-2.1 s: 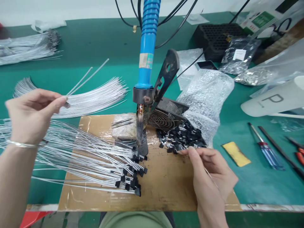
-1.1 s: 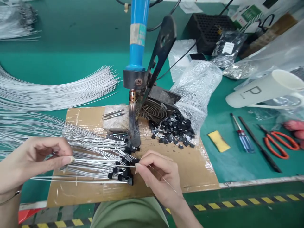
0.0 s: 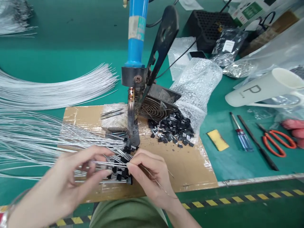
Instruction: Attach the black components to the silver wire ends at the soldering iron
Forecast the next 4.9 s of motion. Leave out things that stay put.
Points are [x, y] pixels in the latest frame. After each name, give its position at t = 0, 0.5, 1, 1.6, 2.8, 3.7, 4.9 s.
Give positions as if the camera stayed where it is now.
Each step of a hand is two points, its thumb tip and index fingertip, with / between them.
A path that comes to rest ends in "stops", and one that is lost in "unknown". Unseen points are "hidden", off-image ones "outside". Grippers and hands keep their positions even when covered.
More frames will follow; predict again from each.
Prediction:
pair of silver wires: [97, 163] [102, 158] [106, 157] [107, 157] [110, 157] stops
thin solder wire: [157, 182] [165, 153] [159, 171] [158, 165] stops
left hand: [104, 170]/[108, 157] [124, 153]/[120, 162] [122, 153]/[119, 161] [123, 155]/[121, 162] [123, 153]/[123, 158] [121, 155]/[120, 158] [122, 155]/[121, 156]
right hand: [129, 165]/[132, 180] [165, 144]/[149, 159] [134, 150]/[125, 155] [130, 154]/[127, 155] [133, 150]/[129, 155] [131, 153]/[129, 156] [135, 151]/[129, 153]

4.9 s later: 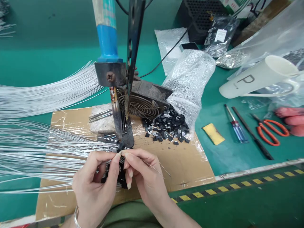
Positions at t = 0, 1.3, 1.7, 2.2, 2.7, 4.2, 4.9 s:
pair of silver wires: [104, 162] [102, 162] [102, 163] [103, 163] [102, 159] [98, 148] [97, 149]
thin solder wire: [151, 167] [164, 169] [158, 170] [159, 171] [147, 150] [156, 171] [155, 170]
small black component: hidden [132, 150] [124, 154] [123, 155] [123, 151] [121, 142] [120, 143]
left hand: [116, 158]/[115, 159] [114, 157]/[113, 159] [119, 159]/[117, 163] [120, 160]/[118, 165] [119, 155]/[118, 160] [116, 143]/[115, 146] [115, 144]/[114, 147]
right hand: [127, 155]/[122, 157] [133, 149]/[132, 153] [125, 155]/[125, 155] [125, 156]/[124, 157] [152, 151]/[132, 141] [132, 151]/[138, 160] [130, 152]/[135, 160]

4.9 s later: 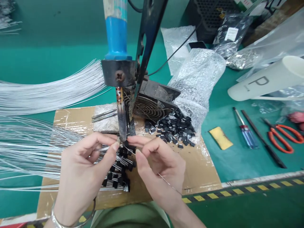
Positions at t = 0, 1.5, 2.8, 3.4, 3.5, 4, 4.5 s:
thin solder wire: [160, 175] [157, 174] [156, 174] [155, 178] stops
right hand: [133, 154]/[139, 163] [133, 152]/[137, 162] [133, 151]/[135, 161] [133, 152]/[133, 161] stops

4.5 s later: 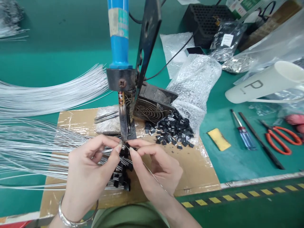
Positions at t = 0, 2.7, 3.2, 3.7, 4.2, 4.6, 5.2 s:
pair of silver wires: hidden hidden [83, 181] [100, 178] [103, 169] stops
thin solder wire: [153, 175] hidden [164, 190] [156, 193] [167, 167] [158, 181] [155, 178]
right hand: [132, 153]/[132, 159] [172, 168]/[165, 184] [129, 175]/[137, 189] [128, 178]/[133, 190] [148, 155]/[145, 169] [134, 160]/[125, 164] [127, 166]/[124, 166]

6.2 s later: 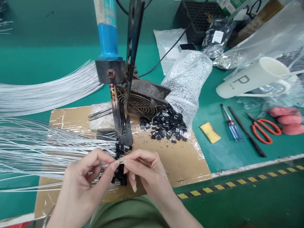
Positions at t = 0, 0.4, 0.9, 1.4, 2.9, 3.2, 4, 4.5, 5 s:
thin solder wire: [152, 167] [151, 169] [151, 168] [150, 170] [151, 170] [154, 166] [150, 170] [180, 159] [181, 160]
left hand: [115, 162]/[114, 169] [114, 161]/[112, 168] [114, 162]/[111, 167] [113, 161]/[112, 165] [112, 162]/[110, 165] [114, 163]/[111, 169] [114, 160]/[112, 164] [113, 158]/[112, 157] [113, 158]/[112, 161]
right hand: [124, 161]/[123, 164] [125, 158]/[122, 163] [126, 157]/[123, 163] [125, 157]/[123, 162] [123, 160]/[122, 163] [124, 161]/[125, 167] [126, 158]/[122, 162] [154, 136]/[153, 135] [155, 137]/[158, 137]

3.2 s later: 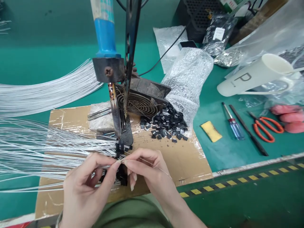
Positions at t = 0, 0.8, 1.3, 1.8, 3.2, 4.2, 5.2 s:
pair of silver wires: [104, 168] [103, 165] [103, 162] [103, 162] [101, 163] [101, 152] [98, 147]
thin solder wire: [155, 166] [151, 170] [181, 159] [182, 160] [155, 172] [158, 176] [158, 169]
small black component: hidden [154, 136] [154, 135] [154, 137] [123, 153] [121, 143] [119, 138]
left hand: [115, 163]/[111, 169] [114, 160]/[112, 164] [113, 157]/[112, 157] [114, 158]/[112, 161] [117, 159]/[115, 165] [117, 146]/[116, 151] [115, 142]/[114, 145]
right hand: [125, 161]/[125, 167] [126, 158]/[122, 162] [154, 136]/[154, 134] [156, 136]/[158, 136] [132, 154]/[122, 153] [134, 155]/[139, 165] [132, 148]/[139, 158]

